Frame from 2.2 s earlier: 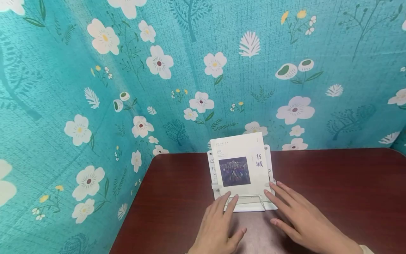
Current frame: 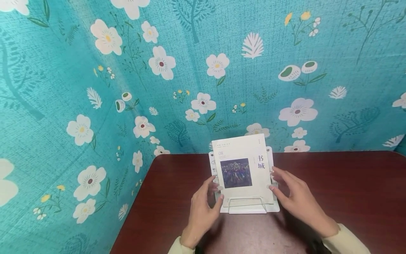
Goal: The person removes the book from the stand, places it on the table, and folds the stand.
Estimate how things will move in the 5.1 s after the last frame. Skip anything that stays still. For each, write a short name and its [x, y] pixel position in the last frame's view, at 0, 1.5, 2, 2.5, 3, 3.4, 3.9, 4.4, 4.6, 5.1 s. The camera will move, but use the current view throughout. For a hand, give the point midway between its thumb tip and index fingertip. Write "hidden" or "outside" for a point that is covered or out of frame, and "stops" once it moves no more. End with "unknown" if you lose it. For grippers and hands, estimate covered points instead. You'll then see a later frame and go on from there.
white book with dark cover picture: [242, 170] [242, 170] [242, 170] [242, 170] [243, 171] [244, 171] [244, 170] [242, 164] [242, 162] [242, 155]
left hand: [222, 186] [222, 177] [222, 175] [223, 176] [222, 176] [223, 176] [222, 174] [221, 170] [221, 167] [220, 161]
right hand: [275, 178] [274, 170] [274, 170] [275, 170] [274, 171] [275, 172] [275, 170] [274, 164] [274, 161] [274, 155]

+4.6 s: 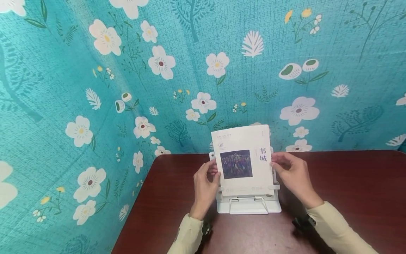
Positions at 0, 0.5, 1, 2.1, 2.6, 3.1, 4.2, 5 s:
white book with dark cover picture: [243, 162] [242, 155] [243, 149] [250, 161] [268, 169] [283, 178] [316, 198] [328, 206]
left hand: [222, 167] [220, 162] [219, 157] [223, 165] [239, 174] [253, 181] [286, 199] [299, 207]
right hand: [275, 161] [275, 155] [276, 149] [286, 163] [307, 170] [325, 177] [356, 192] [365, 199]

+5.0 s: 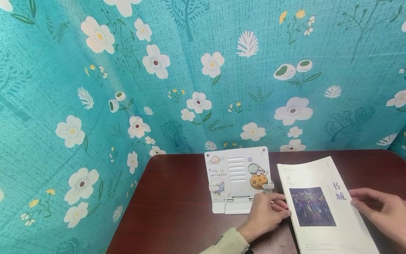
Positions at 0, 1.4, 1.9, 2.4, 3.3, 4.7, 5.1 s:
white book with dark cover picture: [321, 205] [318, 215] stops
left hand: [293, 206] [293, 222] [292, 222] [292, 215] [270, 197] [221, 176] [214, 173]
right hand: [356, 197] [354, 217] unknown

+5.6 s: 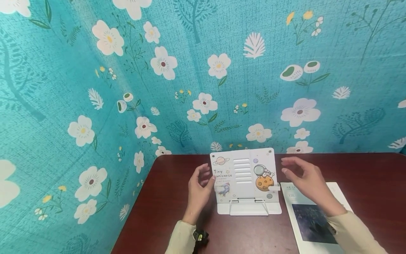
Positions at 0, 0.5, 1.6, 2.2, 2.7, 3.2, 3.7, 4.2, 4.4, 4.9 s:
white folding book stand with space cartoons: [246, 181] [246, 181] [246, 181] [245, 181] [245, 181] [245, 183] [248, 185] [250, 187] stops
left hand: [215, 171] [217, 173] [217, 177] [218, 178] [220, 183] [224, 189] [232, 200] [241, 204] [245, 205] [252, 207]
right hand: [286, 166] [281, 168] [277, 172] [275, 171] [273, 172] [269, 174] [264, 177] [257, 184] [253, 189] [252, 198]

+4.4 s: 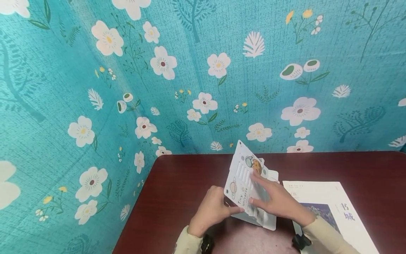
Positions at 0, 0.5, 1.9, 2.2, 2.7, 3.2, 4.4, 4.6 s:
white folding book stand with space cartoons: [251, 186] [251, 187] [251, 189] [252, 189] [252, 190] [252, 190] [260, 191] [260, 192]
left hand: [246, 204] [253, 206] [244, 191] [246, 193] [247, 193] [247, 193] [251, 200] [251, 201]
right hand: [254, 188] [253, 198] [255, 201] [255, 204] [257, 208] [258, 211] [277, 204] [276, 204]

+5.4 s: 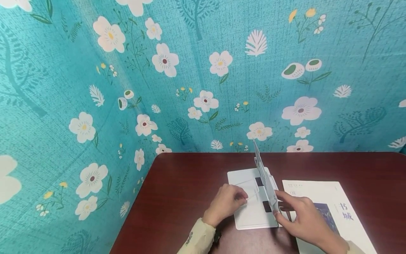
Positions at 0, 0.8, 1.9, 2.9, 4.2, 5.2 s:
white folding book stand with space cartoons: [259, 190] [259, 190] [256, 189] [252, 189] [250, 189] [247, 190]
left hand: [250, 200] [249, 204] [253, 187] [243, 174] [237, 173] [227, 178]
right hand: [276, 203] [276, 203] [268, 205] [262, 207] [257, 211] [258, 214]

